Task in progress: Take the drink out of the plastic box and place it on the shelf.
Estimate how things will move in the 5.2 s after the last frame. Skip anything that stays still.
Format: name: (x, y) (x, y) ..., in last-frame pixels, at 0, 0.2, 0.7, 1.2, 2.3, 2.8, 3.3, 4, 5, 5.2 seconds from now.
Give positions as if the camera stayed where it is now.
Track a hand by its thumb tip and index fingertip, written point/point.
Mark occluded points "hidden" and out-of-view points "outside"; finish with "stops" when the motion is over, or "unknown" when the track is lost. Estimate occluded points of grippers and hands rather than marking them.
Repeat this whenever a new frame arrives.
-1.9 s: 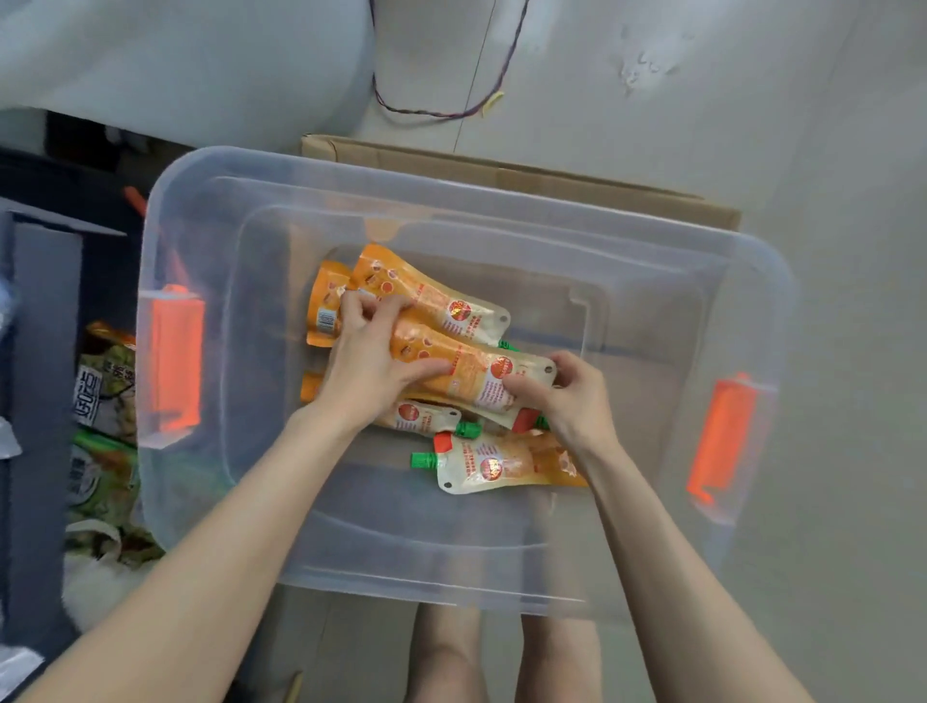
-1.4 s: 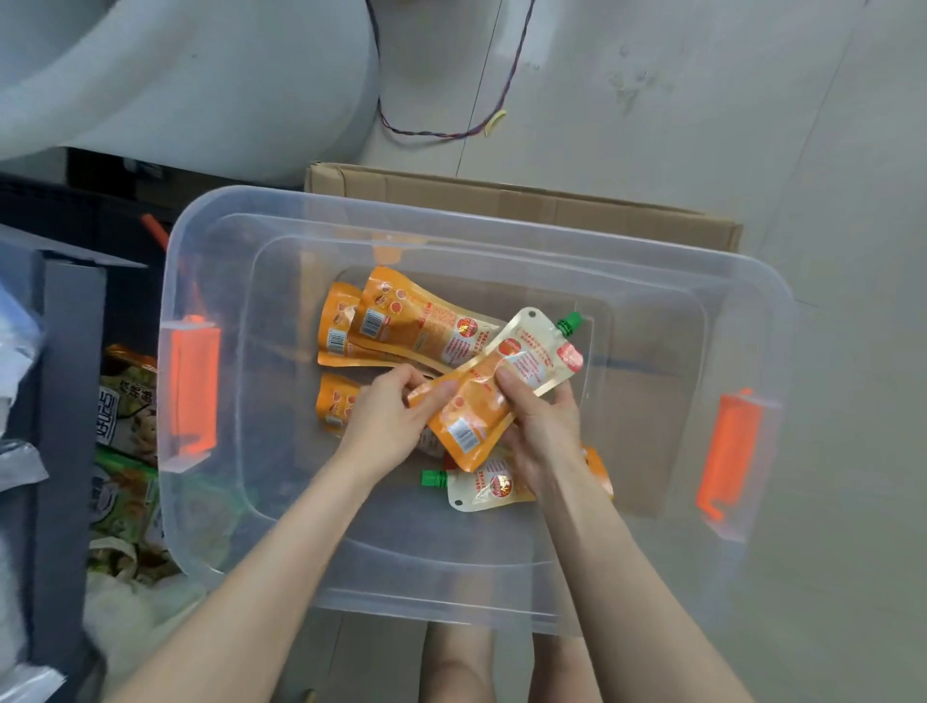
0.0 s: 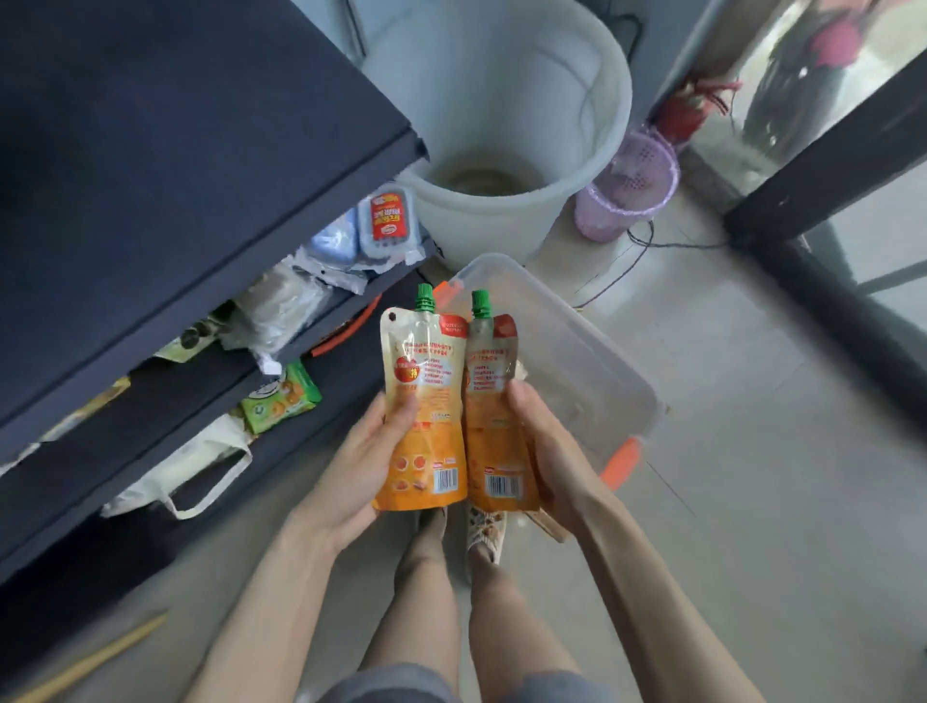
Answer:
ketchup pouch with green cap: (497, 413) (377, 450) outside hidden hidden outside outside outside outside outside
ketchup pouch with green cap: (423, 406) (247, 472) hidden hidden hidden hidden hidden hidden hidden hidden
left hand: (418, 398)/(434, 376) (229, 464)/(283, 421) unknown
right hand: (508, 383)/(477, 379) (369, 408)/(349, 405) outside unknown

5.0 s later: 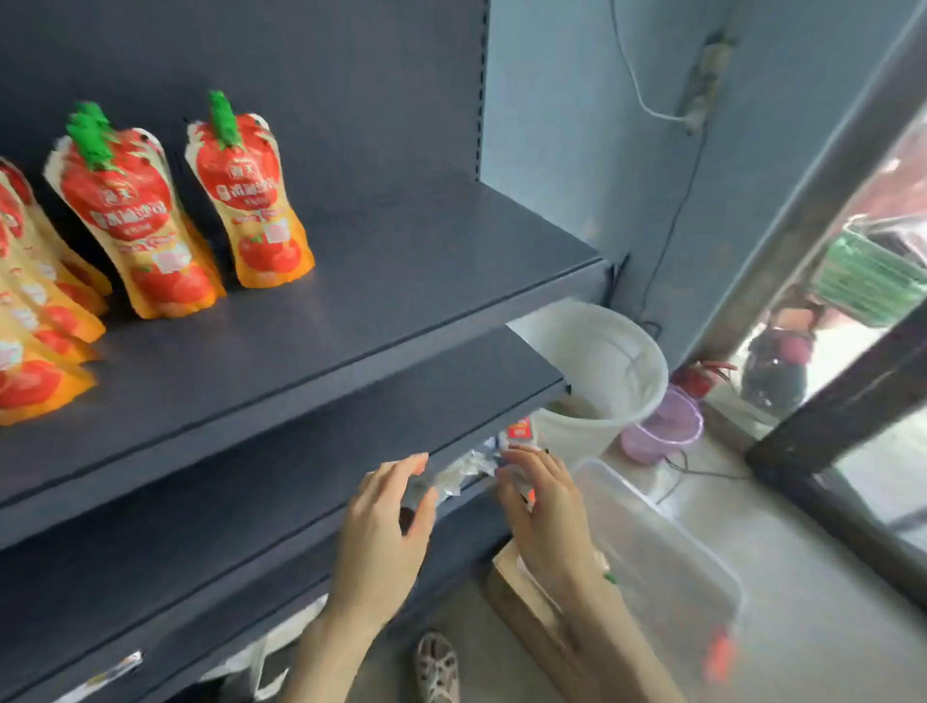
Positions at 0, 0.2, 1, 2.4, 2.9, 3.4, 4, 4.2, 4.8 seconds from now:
ketchup pouch with green cap: hidden hidden (648, 562) (652, 574) (658, 550) (546, 569) (172, 599) (184, 551) (245, 350)
ketchup pouch with green cap: hidden (562, 559) (562, 559) (593, 538) (609, 543) (455, 601) outside outside (110, 354)
left hand: (431, 493)/(431, 459) (532, 596)/(535, 563) (624, 565)/(622, 553) (600, 533)/(581, 529) (615, 538)/(612, 550) (452, 591)/(455, 582) outside/(82, 638) outside/(23, 581) (77, 315)/(173, 306)
right hand: (500, 475)/(496, 457) (602, 599)/(597, 580) (681, 596)/(674, 600) (655, 576)/(658, 587) (660, 565)/(657, 543) (542, 565)/(518, 524) (163, 585)/(145, 558) (127, 472)/(135, 457) (198, 272)/(228, 273)

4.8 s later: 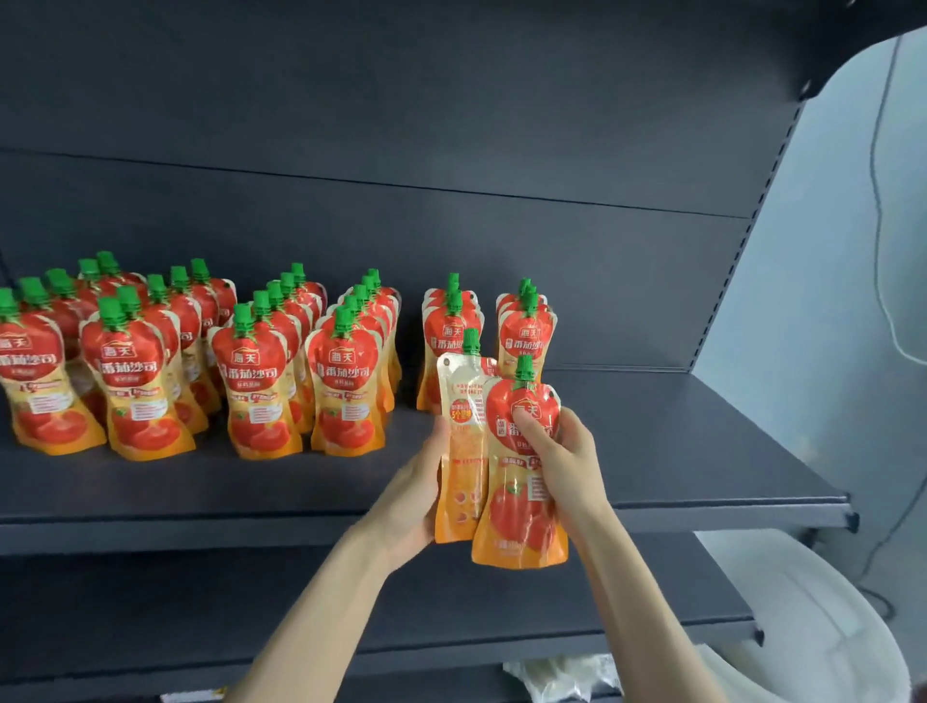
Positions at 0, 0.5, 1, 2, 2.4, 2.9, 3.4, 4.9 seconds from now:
ketchup pouch with green cap: (521, 471) (531, 407) (532, 387) (523, 375) stops
ketchup pouch with green cap: (462, 446) (453, 405) (446, 384) (445, 374) stops
left hand: (454, 415)/(487, 422) (489, 392)/(457, 383) (478, 391)/(430, 369) (461, 407)/(423, 385) (461, 408)/(420, 382) (460, 411)/(411, 382) (548, 502)/(549, 474) outside
right hand: (516, 407)/(522, 409) (531, 366)/(535, 365) (519, 402)/(535, 385) (513, 400)/(539, 383) (514, 400)/(539, 382) (522, 406)/(549, 388) (629, 529)/(634, 509) outside

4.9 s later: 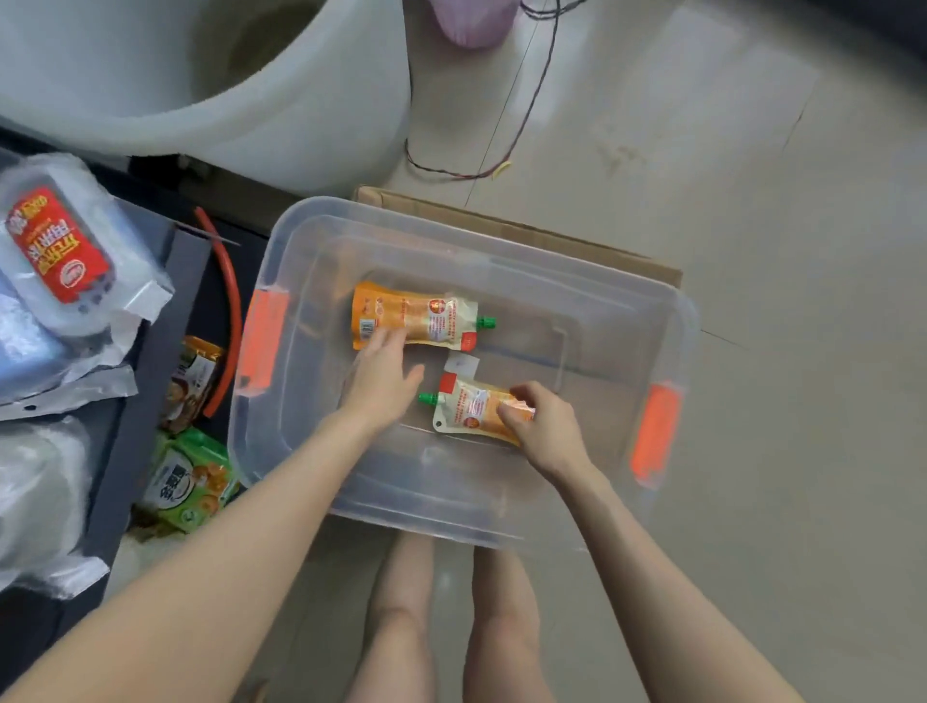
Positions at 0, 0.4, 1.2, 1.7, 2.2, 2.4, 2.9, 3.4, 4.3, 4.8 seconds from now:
ketchup pouch with green cap: (416, 317) (417, 316) (426, 360) (385, 429) outside hidden hidden hidden hidden hidden
ketchup pouch with green cap: (482, 409) (480, 408) (489, 377) (474, 423) outside hidden hidden hidden hidden hidden
left hand: (419, 362)/(409, 330) (419, 341)/(409, 289) (449, 355)/(434, 347) (399, 427)/(401, 389) outside unknown
right hand: (502, 403)/(509, 391) (482, 407)/(501, 385) (481, 360)/(475, 362) (498, 389)/(447, 395) outside unknown

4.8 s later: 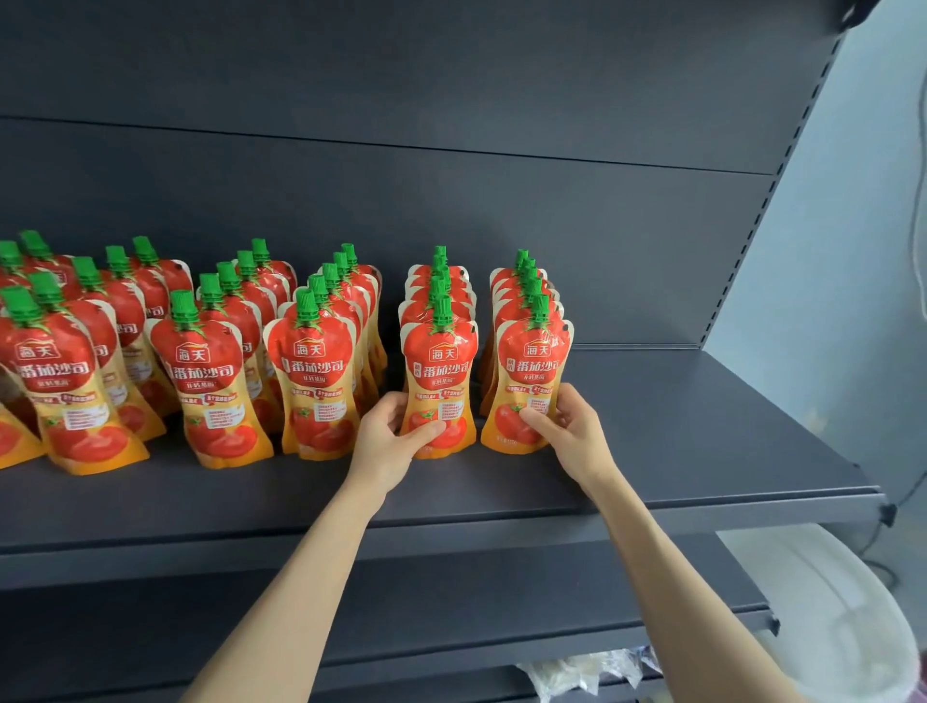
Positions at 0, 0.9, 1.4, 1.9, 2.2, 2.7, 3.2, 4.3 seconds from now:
left hand: (445, 416)/(426, 392) (439, 413)/(423, 393) (438, 413)/(422, 392) (439, 415)/(423, 393) (440, 414)/(423, 392) (380, 441)/(364, 417) (331, 432)/(272, 386) (319, 418)/(298, 403)
right hand: (523, 404)/(531, 389) (523, 413)/(537, 392) (526, 413)/(538, 392) (524, 414)/(537, 392) (521, 416)/(540, 393) (499, 441)/(508, 427) (415, 418)/(483, 376) (424, 420)/(458, 389)

